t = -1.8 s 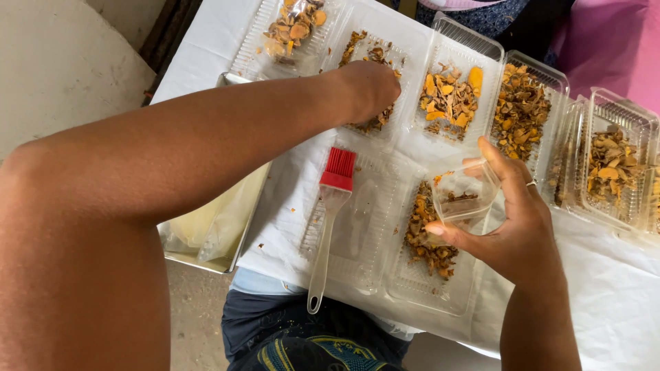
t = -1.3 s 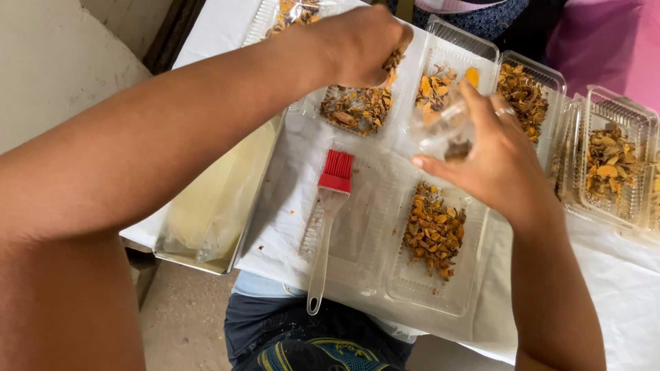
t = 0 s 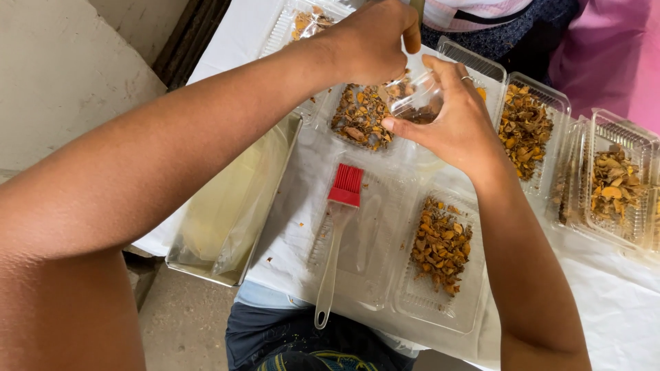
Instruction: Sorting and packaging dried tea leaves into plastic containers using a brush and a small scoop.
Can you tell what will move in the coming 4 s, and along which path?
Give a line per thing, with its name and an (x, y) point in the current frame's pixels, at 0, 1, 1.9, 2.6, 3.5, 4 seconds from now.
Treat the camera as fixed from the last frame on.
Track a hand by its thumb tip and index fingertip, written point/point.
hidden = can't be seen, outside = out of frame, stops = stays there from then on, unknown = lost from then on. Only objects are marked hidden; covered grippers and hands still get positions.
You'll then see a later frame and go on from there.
small clear plastic bag for dried pieces: (414, 97) (478, 155) (456, 209) (458, 224) (432, 262) hidden
left hand: (388, 60)/(411, 54) (377, 152)/(399, 95) (374, 126)/(380, 129) (482, 170)/(508, 176) (422, 265)/(441, 255) (364, 211)/(401, 192)
right hand: (387, 123)/(422, 57) (446, 200)/(495, 116) (436, 256)/(467, 168) (431, 274)/(475, 192) (383, 272)/(439, 196) (384, 278)/(449, 211)

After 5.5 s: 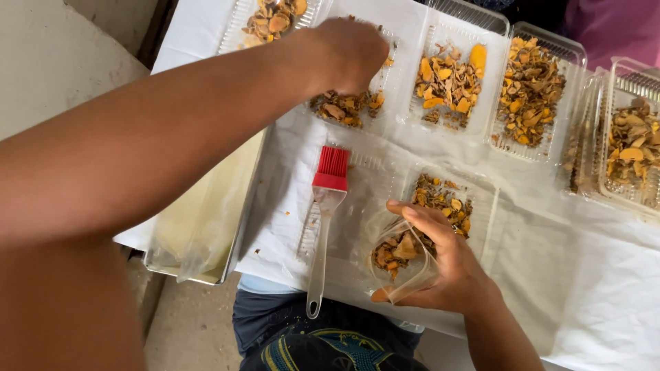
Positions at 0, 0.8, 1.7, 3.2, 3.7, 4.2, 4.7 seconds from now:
small clear plastic bag for dried pieces: (398, 255) (395, 254) (396, 227) (392, 243) (391, 249) (386, 250) (387, 253)
left hand: (344, 68)/(345, 76) (329, 108)/(363, 82) (356, 74)/(366, 81) (337, 108)/(387, 113) (331, 67)/(335, 76) (363, 122)/(368, 100) (356, 110)/(355, 108)
right hand: (387, 302)/(404, 211) (381, 301)/(397, 209) (379, 272)/(409, 181) (373, 291)/(407, 201) (374, 296)/(400, 210) (369, 295)/(392, 210) (369, 296)/(391, 212)

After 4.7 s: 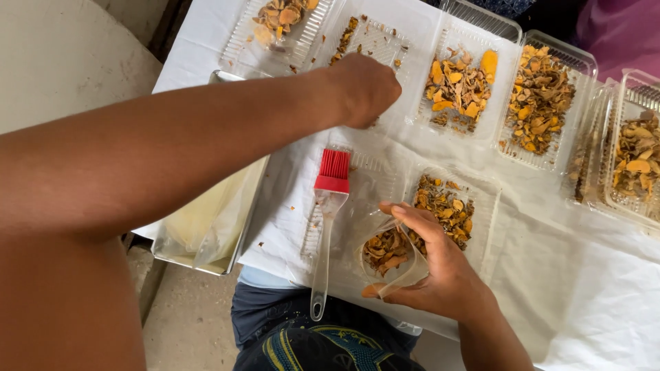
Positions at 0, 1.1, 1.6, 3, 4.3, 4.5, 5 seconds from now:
left hand: (364, 111)/(363, 108) (335, 103)/(339, 113) (346, 105)/(352, 114) (343, 225)/(341, 203) (346, 45)/(347, 37) (344, 75)/(351, 56) (333, 100)/(346, 76)
right hand: (370, 296)/(396, 213) (371, 299)/(394, 213) (371, 297)/(394, 211) (368, 279)/(418, 207) (362, 299)/(389, 213) stops

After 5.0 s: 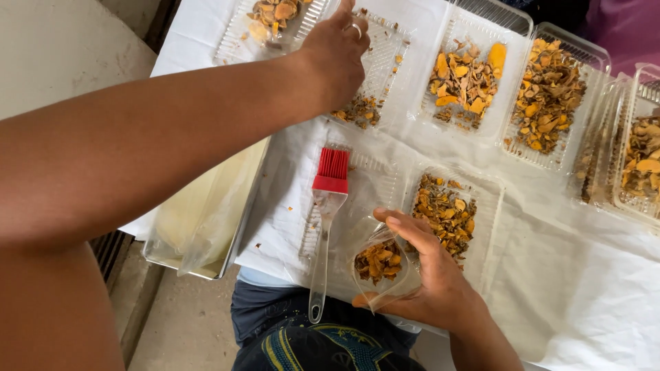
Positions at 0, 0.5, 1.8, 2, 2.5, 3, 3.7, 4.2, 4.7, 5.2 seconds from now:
small clear plastic bag for dried pieces: (379, 262) (377, 268) (373, 272) (374, 272) (375, 273) (375, 269) (377, 268) (382, 260) (402, 272) (408, 286)
left hand: (334, 98)/(347, 73) (327, 108)/(348, 84) (366, 104)/(362, 97) (372, 116)/(381, 88) (347, 105)/(343, 90) (341, 102)/(339, 105) (346, 107)/(349, 110) (361, 82)/(368, 83) (422, 239)/(437, 243) (375, 277)/(417, 267)
right hand: (362, 306)/(389, 221) (360, 314)/(383, 226) (359, 314)/(378, 231) (360, 314)/(379, 231) (360, 315)/(378, 230) (361, 313)/(380, 228) (362, 313)/(381, 228) (368, 303)/(394, 216) (367, 276)/(419, 201) (366, 300)/(412, 222)

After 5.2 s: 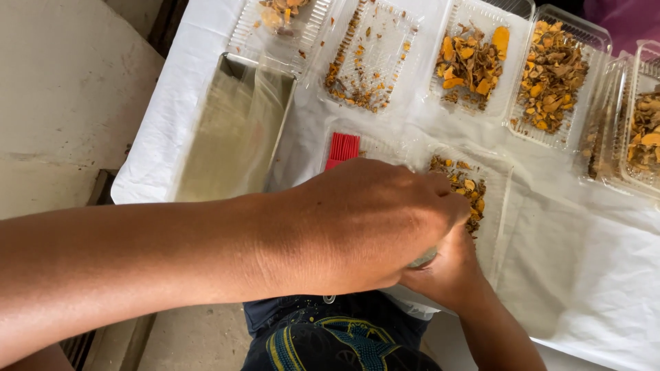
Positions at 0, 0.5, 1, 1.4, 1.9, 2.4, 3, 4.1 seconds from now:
small clear plastic bag for dried pieces: (421, 259) (384, 242) (384, 245) (384, 246) (407, 253) (397, 230) (389, 242) (384, 249)
left hand: (392, 244)/(433, 232) (331, 52)/(360, 35) (341, 82)/(350, 68) (338, 79)/(345, 69) (428, 200)/(406, 212) (360, 100)/(414, 88) (356, 90)/(356, 77) (346, 84)/(353, 91)
right hand: (380, 275)/(423, 197) (371, 284)/(397, 198) (367, 289)/(389, 205) (367, 290)/(388, 205) (379, 272)/(420, 191) (375, 276)/(410, 189) (372, 285)/(398, 199) (369, 293)/(388, 207)

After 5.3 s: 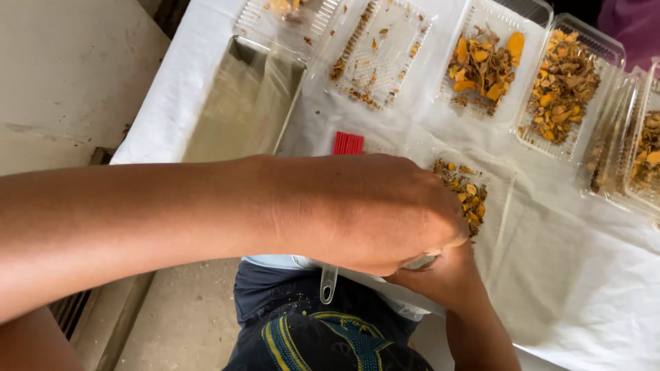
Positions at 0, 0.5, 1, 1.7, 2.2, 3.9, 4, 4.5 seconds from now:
small clear plastic bag for dried pieces: (419, 261) (446, 254) (422, 330) outside outside (387, 17) stops
left hand: (395, 235)/(398, 253) (426, 340)/(417, 245) (402, 338)/(405, 275) (390, 319)/(411, 303) (385, 292)/(398, 287) outside (340, 19)/(342, 3) (336, 87)/(348, 50)
right hand: (376, 271)/(399, 216) (375, 283)/(433, 209) (371, 276)/(456, 245) (471, 289)/(437, 251) (463, 288)/(437, 249) (539, 262)/(532, 240) (550, 255)/(535, 242) (530, 246)/(528, 245)

